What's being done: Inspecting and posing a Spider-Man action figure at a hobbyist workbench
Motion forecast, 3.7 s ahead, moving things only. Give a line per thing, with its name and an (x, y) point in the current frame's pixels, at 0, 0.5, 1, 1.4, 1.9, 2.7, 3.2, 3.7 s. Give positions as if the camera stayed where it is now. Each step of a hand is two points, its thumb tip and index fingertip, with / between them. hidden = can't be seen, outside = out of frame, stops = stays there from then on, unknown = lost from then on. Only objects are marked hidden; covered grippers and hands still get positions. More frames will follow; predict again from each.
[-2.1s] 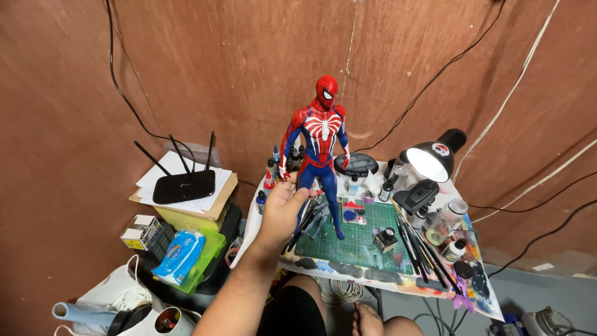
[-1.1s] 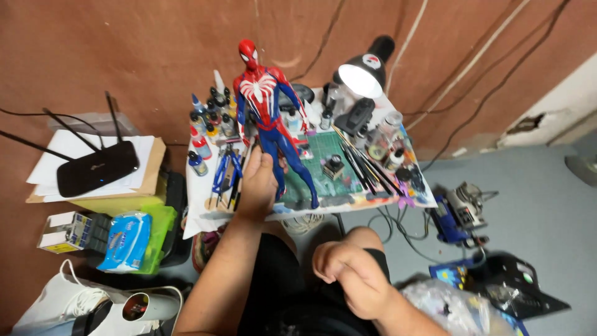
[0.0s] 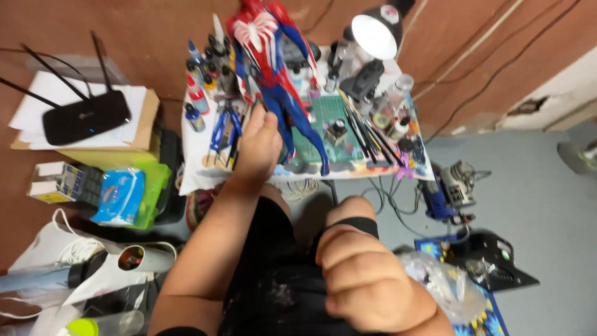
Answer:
Spider-Man action figure: (271, 79) (296, 107) (311, 185) (313, 191) (314, 191) (308, 194) (305, 197) (297, 198)
left hand: (273, 113)/(272, 93) (286, 138)/(293, 117) (296, 210)/(305, 204) (301, 219)/(305, 201) (306, 222)/(307, 214) (288, 219)/(308, 207) (284, 220)/(308, 212) (289, 223)/(302, 228)
right hand: (363, 306)/(336, 310) (318, 226)/(322, 239) (314, 223)/(318, 234) (317, 243)/(318, 249) (318, 246)/(317, 252) (305, 230)/(305, 236) (315, 225)/(316, 230) (313, 223)/(313, 229)

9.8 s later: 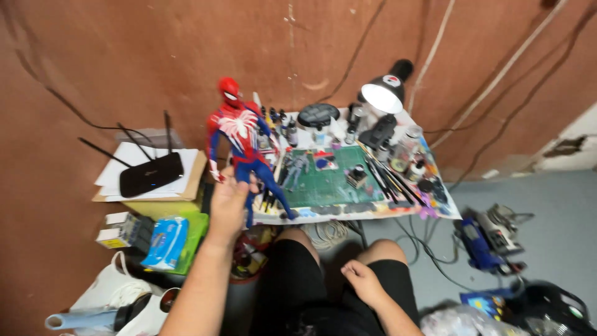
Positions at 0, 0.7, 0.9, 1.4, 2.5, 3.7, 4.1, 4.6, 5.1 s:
Spider-Man action figure: (245, 154) (279, 156) (290, 123) (323, 141) stops
small square glass bottle with black cap: (356, 175) (356, 175) (356, 175) (376, 191) (384, 203) (332, 260) (336, 257) stops
left hand: (245, 184)/(245, 174) (285, 177)/(270, 161) (297, 152)/(285, 137) (328, 166)/(313, 150) (332, 176)/(312, 152) (327, 254)/(340, 256) (334, 258)/(338, 253) stops
right hand: (343, 271)/(348, 277) (366, 195)/(375, 179) (349, 190)/(368, 161) (368, 201)/(389, 171) (372, 218)/(399, 185) (338, 256)/(327, 245) (337, 254)/(361, 247) (340, 257)/(350, 245) (341, 260)/(344, 248)

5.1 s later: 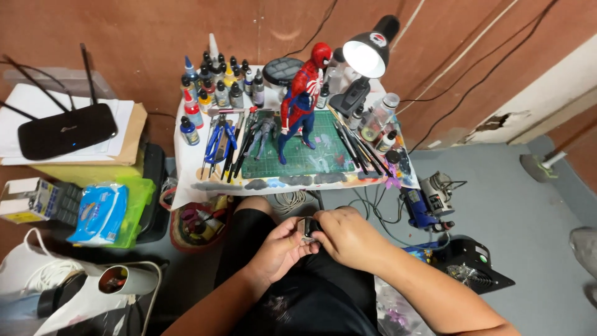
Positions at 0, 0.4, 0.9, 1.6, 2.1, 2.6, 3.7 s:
small square glass bottle with black cap: (309, 229) (324, 189) (338, 140) (306, 90) (284, 81) (280, 83) (272, 93)
left hand: (302, 232)/(309, 226) (310, 230)/(306, 202) (267, 259)/(268, 243) (267, 260)/(269, 242) (269, 259)/(270, 243) (268, 258)/(270, 244) (270, 256)/(263, 229)
right hand: (314, 234)/(317, 221) (329, 191)/(332, 179) (341, 136)/(342, 135) (331, 91)/(327, 88) (304, 83)/(300, 72) (286, 88)/(286, 81) (336, 159)/(331, 159)

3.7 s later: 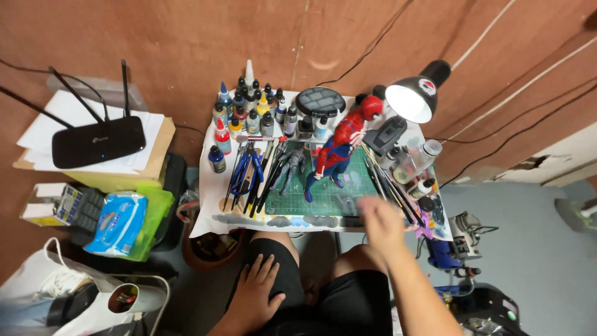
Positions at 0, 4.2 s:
left hand: (283, 295)/(278, 264) (301, 298)/(304, 286)
right hand: (366, 206)/(360, 205) (294, 257)/(292, 251)

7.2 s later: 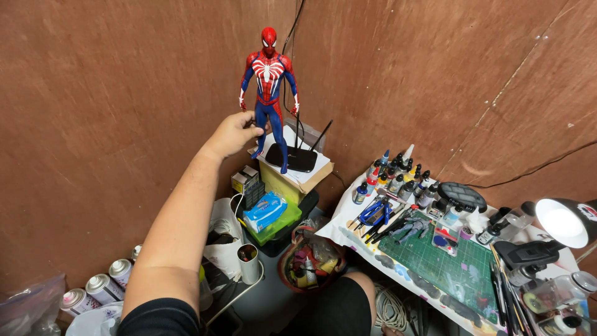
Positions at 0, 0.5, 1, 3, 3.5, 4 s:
Spider-Man action figure: (269, 96) (271, 96) (277, 83) (328, 124) (330, 134) (332, 144)
left hand: (266, 131)/(268, 120) (268, 132)/(272, 125) (277, 134)/(281, 128) (313, 155)/(318, 141) (312, 160)/(314, 146) (311, 164)/(317, 151)

